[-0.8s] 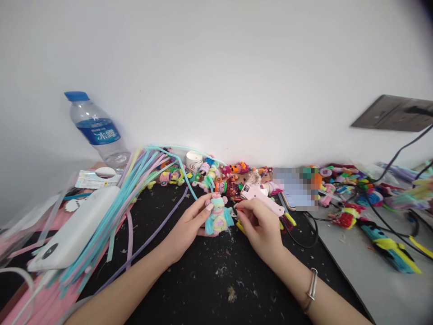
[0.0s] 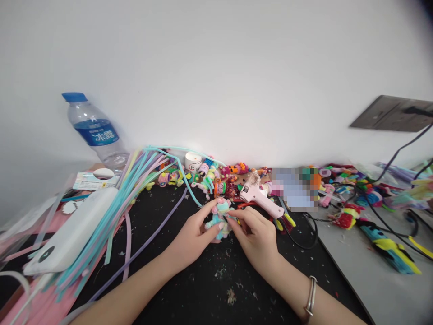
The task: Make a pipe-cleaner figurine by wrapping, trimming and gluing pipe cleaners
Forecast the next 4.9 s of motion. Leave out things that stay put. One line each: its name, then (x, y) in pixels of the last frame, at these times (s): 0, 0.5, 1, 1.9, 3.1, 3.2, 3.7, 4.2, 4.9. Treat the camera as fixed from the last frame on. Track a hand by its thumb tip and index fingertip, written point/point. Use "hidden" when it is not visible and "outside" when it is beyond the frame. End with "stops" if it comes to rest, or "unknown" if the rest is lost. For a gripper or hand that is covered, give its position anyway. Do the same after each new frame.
right hand: (232, 219)/(228, 215) (229, 217)/(226, 217) (229, 217)/(226, 215) (227, 217)/(225, 215) (227, 219)/(224, 223) (230, 219)/(224, 222) (232, 218)/(230, 225) (229, 218)/(224, 217) (229, 222)/(222, 222)

